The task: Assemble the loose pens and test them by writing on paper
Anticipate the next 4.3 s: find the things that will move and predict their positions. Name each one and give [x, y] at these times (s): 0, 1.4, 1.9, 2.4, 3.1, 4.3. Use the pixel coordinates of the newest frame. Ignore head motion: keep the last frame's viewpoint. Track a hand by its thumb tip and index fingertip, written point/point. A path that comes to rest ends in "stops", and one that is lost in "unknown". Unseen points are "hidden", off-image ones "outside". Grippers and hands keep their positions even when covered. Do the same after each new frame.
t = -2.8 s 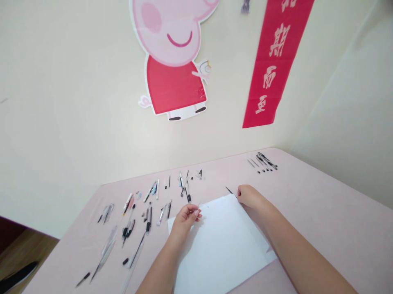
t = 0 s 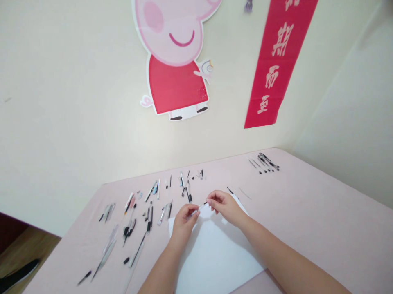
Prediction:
black ink refill: [231, 191] [231, 191] [231, 191] [231, 191] [229, 192] [212, 189]
right hand: [207, 201]/[208, 202] [208, 201]/[205, 202] [249, 205]/[247, 205] [231, 204]/[235, 196] [231, 195]/[233, 194] [211, 191]/[212, 192]

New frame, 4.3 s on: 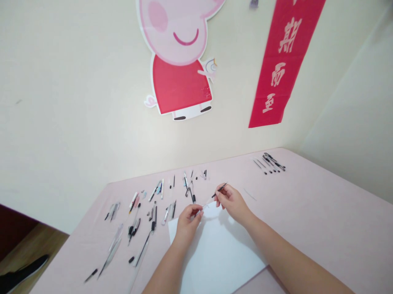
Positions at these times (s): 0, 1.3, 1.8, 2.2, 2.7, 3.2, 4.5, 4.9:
black ink refill: [219, 190] [207, 202] [208, 202] [208, 202] [208, 203] [206, 210] [205, 211] [205, 207]
right hand: [215, 192]/[216, 193] [211, 200]/[212, 200] [211, 200]/[212, 200] [210, 200]/[211, 200] [211, 201]/[211, 200] [210, 212]/[205, 214] [209, 213]/[204, 214] [205, 208]/[205, 206]

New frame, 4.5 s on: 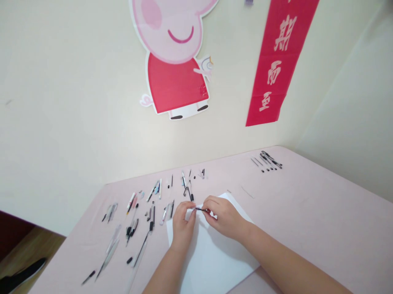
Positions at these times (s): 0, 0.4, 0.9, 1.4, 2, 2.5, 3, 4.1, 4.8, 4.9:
black ink refill: [203, 210] [202, 206] [203, 205] [202, 205] [200, 205] [201, 202] [203, 201] stops
right hand: [206, 212]/[202, 213] [203, 207]/[203, 205] [203, 204]/[204, 203] [203, 206]/[203, 205] [203, 207]/[202, 205] [212, 201]/[208, 198] [231, 190]/[228, 191] [216, 192]/[217, 192] [215, 193]/[214, 193] [214, 194]/[214, 194]

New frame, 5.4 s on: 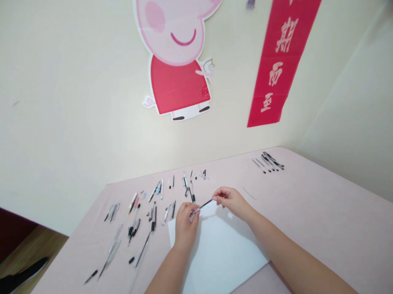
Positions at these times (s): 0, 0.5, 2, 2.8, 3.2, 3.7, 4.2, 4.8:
clear pen lower barrel: [249, 194] [249, 194] [249, 194] [249, 190] [230, 189] [226, 188] [222, 191] [216, 196]
right hand: [213, 198]/[214, 199] [212, 198]/[214, 198] [216, 196]/[214, 193] [252, 192]/[250, 190] [228, 188]/[226, 187] [223, 189]/[222, 187] [221, 192]/[220, 190] [214, 199]/[215, 196]

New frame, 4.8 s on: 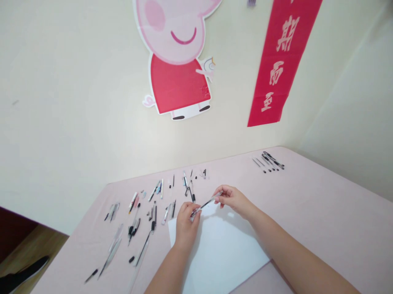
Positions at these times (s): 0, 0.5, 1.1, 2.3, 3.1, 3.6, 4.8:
clear pen upper barrel with clicker: [196, 212] [196, 212] [197, 212] [197, 211] [197, 211] [197, 211] [193, 202]
left hand: [198, 211]/[201, 208] [199, 212]/[202, 208] [199, 212]/[203, 210] [199, 212]/[202, 210] [199, 212]/[202, 210] [199, 212]/[202, 210] [190, 203]/[189, 202]
right hand: [214, 199]/[215, 196] [211, 202]/[212, 198] [211, 204]/[214, 204] [213, 204]/[213, 203] [213, 205]/[212, 202] [213, 206]/[212, 202] [214, 196]/[216, 202]

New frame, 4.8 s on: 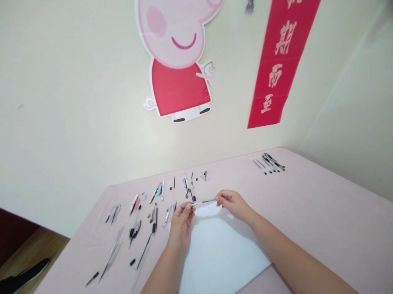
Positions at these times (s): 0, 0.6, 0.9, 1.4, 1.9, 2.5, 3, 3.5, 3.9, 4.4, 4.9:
clear pen upper barrel with clicker: [194, 204] [194, 205] [194, 204] [193, 204] [193, 205] [194, 205] [195, 206] [196, 205] [196, 205] [198, 206] [220, 181]
clear pen lower barrel: [212, 200] [213, 201] [213, 200] [212, 200] [212, 205] [212, 204] [213, 206] [213, 205] [213, 203] [214, 201] [219, 193]
left hand: [191, 205]/[190, 204] [191, 205]/[189, 203] [191, 206]/[187, 203] [190, 205]/[186, 203] [189, 205]/[186, 203] [191, 205]/[188, 204] [192, 206]/[190, 204] [191, 206]/[190, 203] [189, 204]/[190, 203] [192, 206]/[193, 204] [209, 222]/[211, 218]
right hand: [215, 198]/[217, 204] [215, 203]/[215, 204] [215, 204]/[213, 201] [216, 204]/[213, 199] [216, 206]/[217, 210] [218, 206]/[218, 206] [217, 209]/[218, 211] [218, 207]/[217, 209] [219, 205]/[217, 205] [215, 202]/[214, 200] [216, 197]/[216, 201]

